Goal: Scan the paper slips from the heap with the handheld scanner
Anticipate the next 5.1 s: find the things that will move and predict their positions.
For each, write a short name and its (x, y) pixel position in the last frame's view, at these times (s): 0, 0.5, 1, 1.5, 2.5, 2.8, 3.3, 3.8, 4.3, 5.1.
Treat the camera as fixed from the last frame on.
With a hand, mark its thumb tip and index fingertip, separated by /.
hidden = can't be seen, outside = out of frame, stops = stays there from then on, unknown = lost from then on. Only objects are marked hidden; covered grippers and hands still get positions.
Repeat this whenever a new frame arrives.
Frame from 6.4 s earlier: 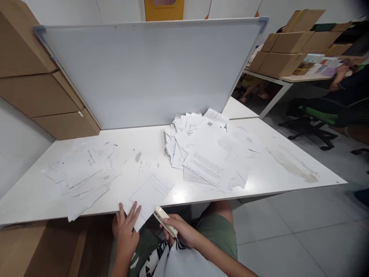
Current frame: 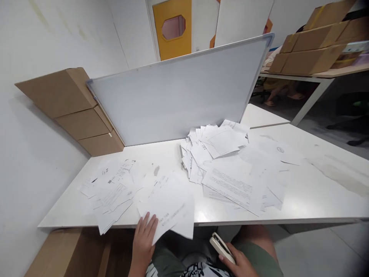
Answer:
cream stapler-like handheld device: hidden (210, 239) (207, 242) (206, 243) (200, 156) (174, 165) (192, 170) (216, 222) (203, 241) (202, 236)
paper sheet with two title lines: (167, 205) (162, 194) (170, 193) (173, 193) (174, 199) (176, 203) (181, 203) (181, 201) (185, 203) (185, 198)
paper sheet with heading and short text: (184, 225) (182, 222) (181, 221) (186, 223) (185, 164) (168, 169) (181, 169) (177, 166) stops
left hand: (149, 234)/(160, 219) (154, 215)/(159, 200) (162, 211)/(166, 202) (165, 219)/(171, 210) (162, 224)/(170, 216) (170, 228)/(174, 215) (172, 226)/(179, 222) (174, 227)/(181, 223) (182, 228)/(185, 226) (185, 228)/(190, 223)

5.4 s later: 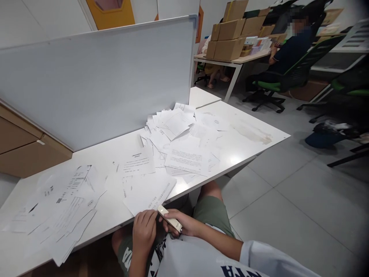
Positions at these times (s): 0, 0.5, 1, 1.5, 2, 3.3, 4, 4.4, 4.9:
cream stapler-like handheld device: (170, 219) (180, 212) (182, 206) (188, 192) (222, 162) hidden (172, 210) (180, 203) (186, 208)
paper sheet with two title lines: (150, 194) (157, 196) (168, 197) (168, 180) (180, 145) (183, 157) stops
paper sheet with heading and short text: (137, 163) (137, 163) (137, 163) (137, 163) (137, 163) (133, 190) (132, 199) (132, 199) hidden
paper sheet with QR code and table: (74, 184) (74, 184) (74, 184) (74, 184) (74, 184) (74, 184) (74, 189) (136, 201) (149, 194)
left hand: (152, 218)/(158, 213) (162, 224)/(171, 216) (169, 223)/(180, 216) (159, 204)/(170, 195) (162, 156)/(170, 150) (154, 195)/(146, 182) (67, 207)/(68, 205) (122, 216)/(130, 203) (125, 215)/(136, 199)
right hand: (164, 212)/(158, 221) (178, 211)/(175, 220) (179, 205)/(178, 214) (187, 192)/(181, 195) (217, 159)/(214, 158) unknown

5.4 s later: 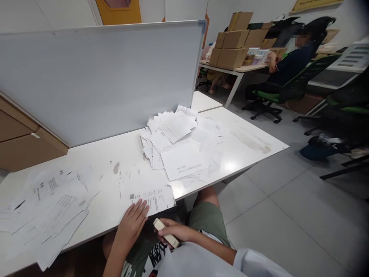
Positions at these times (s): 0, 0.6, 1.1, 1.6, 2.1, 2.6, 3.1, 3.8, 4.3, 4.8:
cream stapler-like handheld device: (166, 233) (165, 225) (167, 225) (174, 213) (195, 199) (190, 218) (163, 210) (156, 215) stops
paper sheet with QR code and table: (148, 195) (148, 196) (147, 199) (167, 185) (181, 154) (181, 163) stops
left hand: (144, 217)/(151, 205) (148, 219)/(152, 210) (144, 220)/(152, 211) (142, 200)/(154, 190) (172, 167)/(174, 156) (132, 186)/(129, 176) (69, 210)/(52, 211) (90, 209)/(77, 200) (84, 215)/(81, 201) (76, 211)/(81, 195)
right hand: (159, 235)/(158, 229) (159, 218)/(158, 219) (159, 213)/(157, 222) (171, 208)/(164, 210) (193, 184)/(183, 190) (185, 208)/(180, 208) (160, 207)/(156, 206) (152, 226)/(148, 213) (154, 226)/(149, 211) (153, 227)/(150, 214)

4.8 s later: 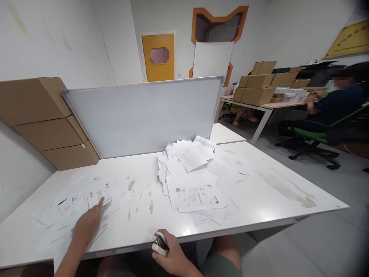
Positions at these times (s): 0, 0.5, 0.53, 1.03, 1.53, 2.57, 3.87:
cream stapler-like handheld device: (160, 245) (183, 251) (182, 251) (204, 244) (213, 242) (173, 154) (174, 272)
paper sheet with two logos: (92, 200) (151, 227) (151, 227) (155, 228) (148, 218) (152, 221) (152, 221)
paper sheet with small text blocks: hidden (188, 217) (188, 217) (189, 216) (187, 212) (153, 152) (143, 171)
left hand: (94, 214)/(102, 200) (124, 245)/(135, 231) (124, 245)/(134, 231) (140, 242)/(133, 225) (137, 231)/(136, 212) (135, 232)/(135, 217) (116, 241)/(127, 220)
right hand: (156, 257)/(154, 241) (180, 260)/(177, 242) (181, 260)/(177, 241) (196, 237)/(198, 225) (206, 242)/(206, 231) (160, 161)/(163, 134) (169, 252)/(165, 265)

